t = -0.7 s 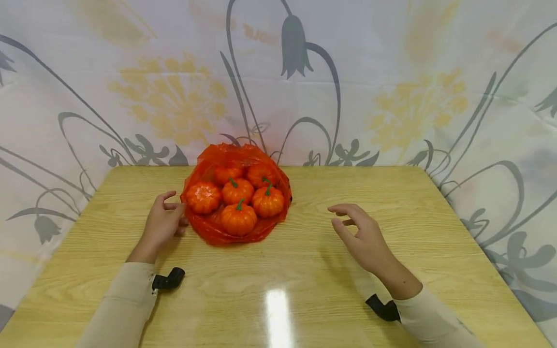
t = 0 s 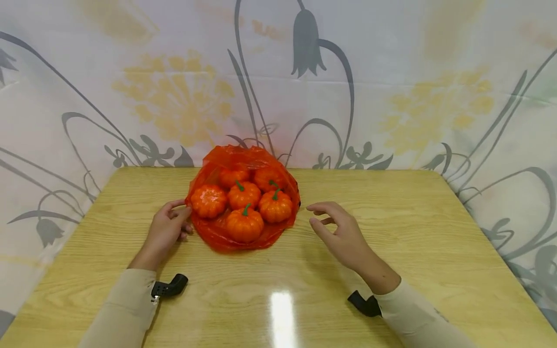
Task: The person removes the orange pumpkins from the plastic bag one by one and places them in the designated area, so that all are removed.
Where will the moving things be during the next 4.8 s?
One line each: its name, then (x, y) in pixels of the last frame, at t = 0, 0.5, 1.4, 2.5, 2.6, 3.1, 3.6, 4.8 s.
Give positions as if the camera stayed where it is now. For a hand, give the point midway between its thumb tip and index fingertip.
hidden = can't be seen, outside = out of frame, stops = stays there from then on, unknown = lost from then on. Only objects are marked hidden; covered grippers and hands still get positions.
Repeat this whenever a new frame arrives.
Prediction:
right hand: (310, 214) (291, 208) (286, 202) (288, 204) (288, 204) (288, 206) (286, 211) (285, 213)

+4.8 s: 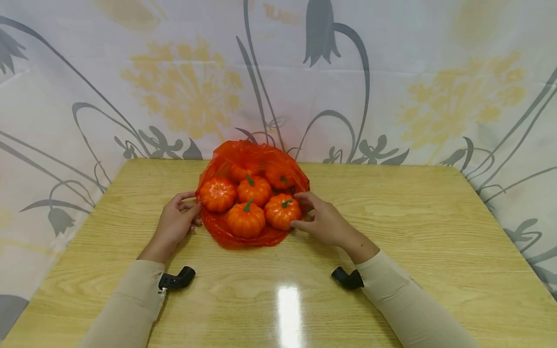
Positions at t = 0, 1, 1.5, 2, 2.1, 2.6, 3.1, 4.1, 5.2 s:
small orange pumpkin: (283, 212) (286, 209) (294, 212) (301, 208) (302, 207) (306, 201) (314, 193) (333, 185) (340, 196)
right hand: (294, 209) (297, 207) (306, 213) (313, 209) (314, 208) (318, 204) (327, 195) (343, 186) (349, 193)

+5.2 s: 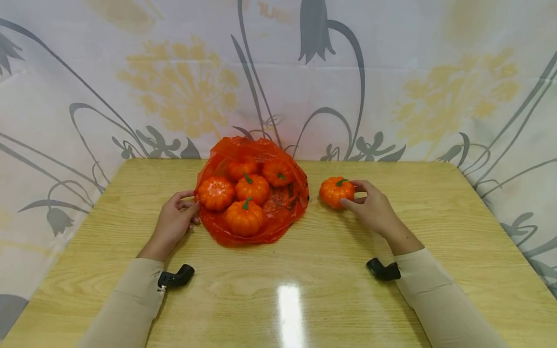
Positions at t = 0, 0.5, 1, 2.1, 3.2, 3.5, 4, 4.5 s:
right hand: (346, 190) (347, 190) (347, 190) (314, 188) (255, 195) (253, 203) (250, 210) (250, 213)

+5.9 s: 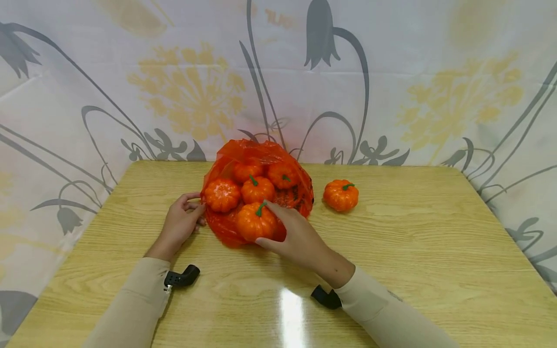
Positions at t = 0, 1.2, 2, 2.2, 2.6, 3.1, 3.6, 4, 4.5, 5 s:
small orange pumpkin: (257, 222) (294, 241) (330, 228) (342, 218) (359, 205) (377, 193) (384, 190) (382, 196) (379, 200) (378, 200)
right hand: (263, 220) (300, 242) (335, 228) (346, 219) (362, 205) (378, 192) (386, 189) (383, 194) (380, 199) (379, 198)

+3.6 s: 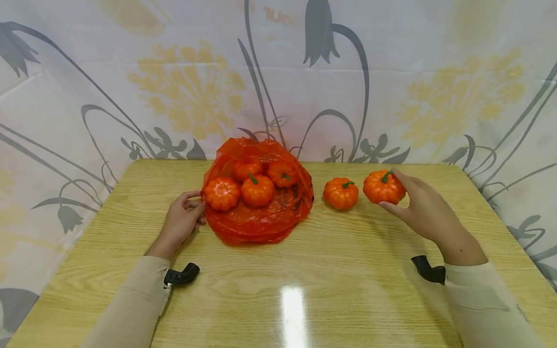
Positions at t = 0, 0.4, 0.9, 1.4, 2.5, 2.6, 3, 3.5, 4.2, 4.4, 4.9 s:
small orange pumpkin: (384, 189) (382, 194) (379, 199) stops
right hand: (387, 187) (383, 192) (380, 197) (379, 197) (384, 184) (382, 181) (357, 184) (323, 185) (276, 184) (269, 182) (263, 180)

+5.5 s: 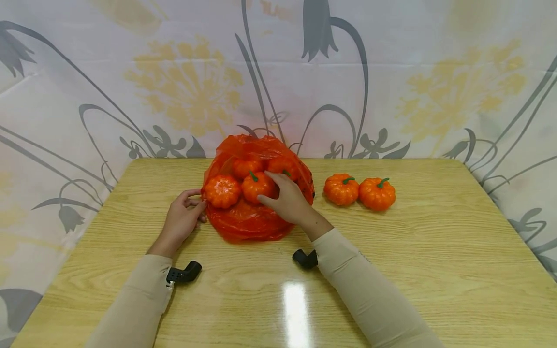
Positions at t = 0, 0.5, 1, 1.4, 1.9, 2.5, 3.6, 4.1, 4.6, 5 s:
small orange pumpkin: (259, 189) (257, 189) (257, 190) (258, 191) (257, 192) (259, 193) (262, 194) (276, 198) (290, 200) (306, 199)
right hand: (263, 184) (264, 188) (264, 191) (266, 191) (266, 192) (268, 195) (273, 198) (286, 203) (299, 205) (318, 204)

